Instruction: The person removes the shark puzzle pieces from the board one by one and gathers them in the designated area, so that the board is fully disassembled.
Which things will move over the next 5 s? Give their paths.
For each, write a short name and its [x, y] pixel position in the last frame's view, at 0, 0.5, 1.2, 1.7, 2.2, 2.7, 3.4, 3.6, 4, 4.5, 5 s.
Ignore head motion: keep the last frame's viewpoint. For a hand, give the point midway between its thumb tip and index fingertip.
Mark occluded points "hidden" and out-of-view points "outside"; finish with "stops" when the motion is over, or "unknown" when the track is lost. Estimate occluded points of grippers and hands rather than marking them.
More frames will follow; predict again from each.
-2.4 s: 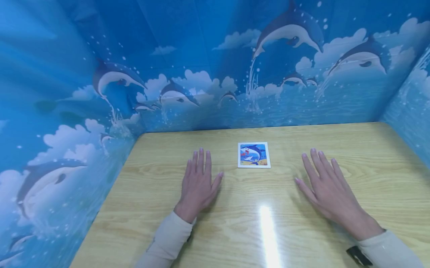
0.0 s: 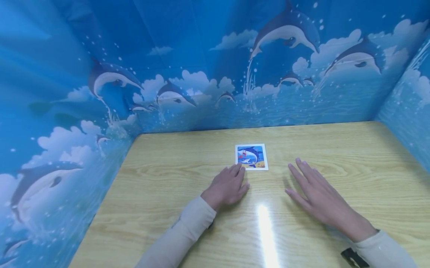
white shark puzzle board: [251, 157] [251, 160] [252, 167] [253, 171] [254, 175] [255, 176] [254, 175] stops
left hand: [246, 176] [246, 179] [246, 188] unknown
right hand: [289, 178] [286, 177] [280, 176] [271, 173] [259, 179] [252, 184] [250, 183] unknown

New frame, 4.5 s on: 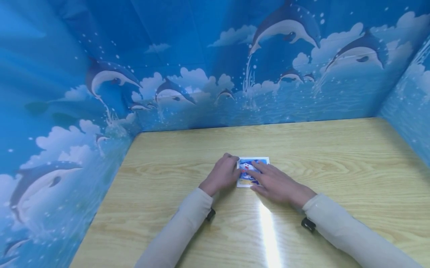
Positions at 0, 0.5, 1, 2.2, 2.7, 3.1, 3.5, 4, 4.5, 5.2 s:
blue and white corner puzzle piece: [244, 164] [244, 164] [244, 163] [247, 162] [245, 163] [245, 163] [244, 162] [245, 162] [245, 162] [225, 163]
left hand: [240, 164] [240, 163] [241, 163] [241, 163] [241, 163] [241, 162] [241, 162] [240, 159] [239, 157] [219, 157]

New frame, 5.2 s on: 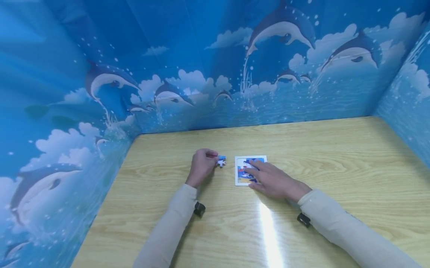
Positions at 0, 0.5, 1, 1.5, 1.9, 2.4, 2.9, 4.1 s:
blue and white corner puzzle piece: [221, 161] [210, 161] [206, 162] [206, 163] [206, 163] hidden hidden [206, 164]
left hand: [218, 158] [206, 158] [202, 160] [202, 161] [202, 159] [210, 158] [225, 163] [241, 170]

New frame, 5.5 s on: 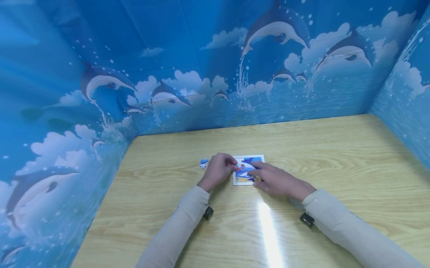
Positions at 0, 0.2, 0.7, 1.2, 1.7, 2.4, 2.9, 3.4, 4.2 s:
red and blue edge puzzle piece: [241, 169] [240, 169] [237, 168] [228, 170] [216, 171] [204, 174] stops
left hand: [236, 166] [236, 165] [233, 164] [223, 166] [211, 167] [199, 169] [197, 171] [199, 169] [202, 168]

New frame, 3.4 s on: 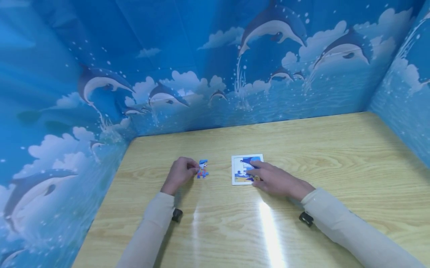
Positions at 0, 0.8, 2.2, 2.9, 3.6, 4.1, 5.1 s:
yellow and blue corner puzzle piece: [239, 178] [239, 178] [240, 178] [240, 178] [240, 178] [239, 177] [215, 177]
left hand: [198, 170] [200, 168] [236, 176] [237, 177] [236, 176] [234, 174] [210, 175]

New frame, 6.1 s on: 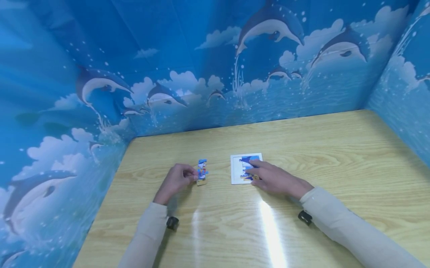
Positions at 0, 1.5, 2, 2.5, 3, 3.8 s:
left hand: [196, 178] [197, 179] [213, 172] [228, 168] [238, 167] [241, 168]

